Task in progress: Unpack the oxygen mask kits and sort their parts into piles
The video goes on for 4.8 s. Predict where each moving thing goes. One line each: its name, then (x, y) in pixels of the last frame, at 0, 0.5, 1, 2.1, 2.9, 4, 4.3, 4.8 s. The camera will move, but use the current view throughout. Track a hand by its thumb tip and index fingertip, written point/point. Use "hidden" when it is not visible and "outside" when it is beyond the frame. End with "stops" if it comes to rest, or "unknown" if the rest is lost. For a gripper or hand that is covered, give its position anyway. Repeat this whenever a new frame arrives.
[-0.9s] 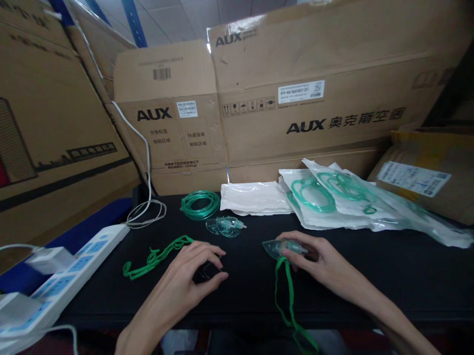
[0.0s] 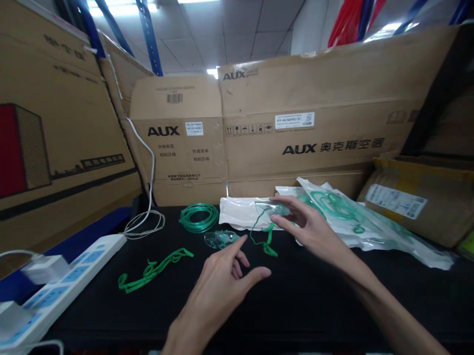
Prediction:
clear green oxygen mask: (273, 210) (266, 233) (274, 230) (286, 247) (290, 248) (304, 244) (301, 244) (298, 246)
green elastic strap: (265, 240) (263, 249) (266, 246) (290, 267) (284, 295) (182, 240) (163, 265) (144, 263)
left hand: (264, 267)/(250, 238) (264, 253)/(269, 260) (269, 253)/(260, 245) (291, 278)/(289, 300) (280, 255)/(283, 266) (198, 221)/(197, 229) (156, 250)/(156, 253) (186, 261)/(192, 244)
right hand: (272, 217)/(269, 203) (264, 238)/(260, 226) (271, 236)/(272, 224) (296, 245)/(288, 238) (282, 255)/(287, 240) (294, 244)/(302, 234) (291, 246)/(298, 235) (287, 249)/(290, 236)

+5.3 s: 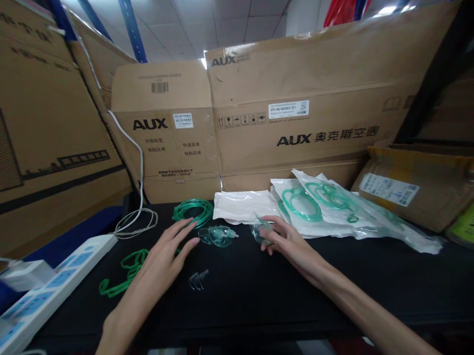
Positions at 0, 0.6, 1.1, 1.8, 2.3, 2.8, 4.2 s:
clear green oxygen mask: (263, 232) (227, 236) (225, 235) (230, 235) stops
white and clear kit pouch: (395, 225) (395, 225) (395, 225) (395, 225) (388, 215) hidden (236, 178)
coiled green oxygen tubing: (385, 218) (385, 218) (385, 218) (385, 218) (381, 210) hidden (233, 173)
left hand: (196, 241)/(198, 223) (217, 233)/(222, 228) (217, 232)/(220, 227) (208, 222)/(207, 217) (295, 252)/(300, 259) (340, 235)/(337, 228) (231, 182)/(231, 183)
right hand: (260, 231)/(259, 220) (234, 252)/(225, 226) (231, 241)/(223, 227) (286, 209)/(280, 204) (367, 201)/(368, 205) unknown

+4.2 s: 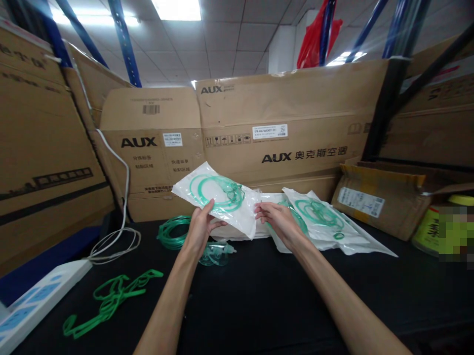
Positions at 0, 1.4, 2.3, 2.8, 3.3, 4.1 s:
white and clear kit pouch: (218, 198) (224, 206) (227, 210) (203, 205) (225, 221) (232, 221)
coiled green oxygen tubing: (216, 193) (221, 204) (228, 211) (269, 189) (270, 186) (266, 186)
clear green oxygen mask: (232, 192) (239, 205) (251, 209) (286, 190) (286, 186) (280, 186)
left hand: (217, 200)/(218, 200) (221, 204)/(224, 204) (206, 204)/(216, 209) (189, 208)/(191, 206) (220, 214)/(221, 224) (249, 223)/(247, 217)
right hand: (259, 204)/(257, 207) (248, 208)/(251, 207) (248, 214)/(254, 213) (284, 198)/(290, 197) (283, 196)/(287, 195) (277, 196)/(282, 195)

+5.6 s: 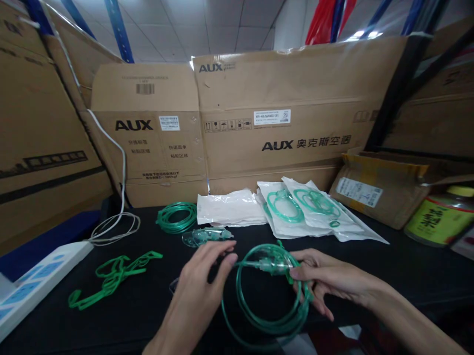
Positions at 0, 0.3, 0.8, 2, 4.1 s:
coiled green oxygen tubing: (268, 294) (261, 299) (261, 301) (266, 307) hidden
clear green oxygen mask: (274, 263) (262, 262) (263, 264) (256, 264) hidden
green elastic strap: (287, 266) (275, 264) (272, 263) hidden hidden
left hand: (233, 254)/(237, 242) (254, 275)/(257, 259) (247, 273)/(255, 257) (239, 268)/(250, 276) unknown
right hand: (288, 272)/(283, 274) (276, 269)/(271, 252) (284, 260)/(273, 250) (257, 271)/(253, 267) unknown

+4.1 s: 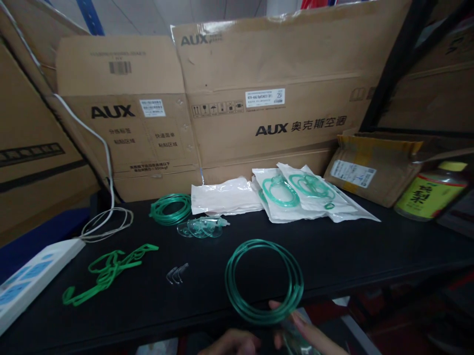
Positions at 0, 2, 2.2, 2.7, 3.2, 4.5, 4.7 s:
clear green oxygen mask: hidden (288, 319) (291, 288) (246, 235) (248, 243) (254, 245) (257, 244)
green elastic strap: hidden (297, 326) (292, 301) (249, 270) (238, 287) (234, 288) (234, 283)

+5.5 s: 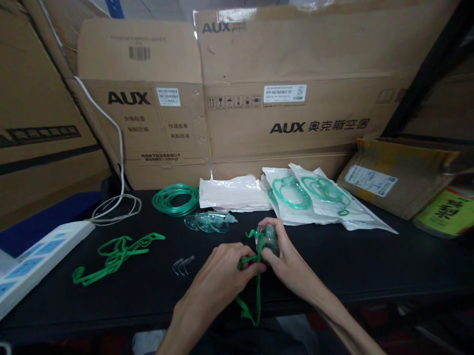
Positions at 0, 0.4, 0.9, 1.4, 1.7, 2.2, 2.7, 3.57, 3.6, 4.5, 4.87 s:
clear green oxygen mask: (267, 240) (271, 237) (266, 245) (261, 247) (263, 245) (267, 239) (265, 242) (277, 232) (277, 232) (271, 236) (270, 236)
green elastic strap: (254, 279) (243, 273) (235, 285) (236, 283) (238, 282) (238, 282) (240, 285) (262, 283) (264, 284) (109, 256) (112, 255)
left hand: (262, 263)/(257, 272) (250, 268)/(244, 281) (252, 239)/(248, 256) (244, 245)/(244, 259) (245, 249)/(242, 261) (247, 252)/(241, 263) (247, 242)/(241, 258) (265, 278)/(260, 296) (266, 279)/(260, 297) (111, 235)/(105, 239) (101, 238)/(100, 239)
right hand: (265, 251)/(261, 228) (263, 245)/(263, 227) (258, 248)/(255, 234) (261, 254)/(248, 234) (260, 252)/(251, 233) (257, 245)/(259, 227) (257, 245)/(256, 228) (269, 235)/(273, 220) (269, 235)/(273, 220) (262, 237)/(264, 221) (260, 238)/(260, 217)

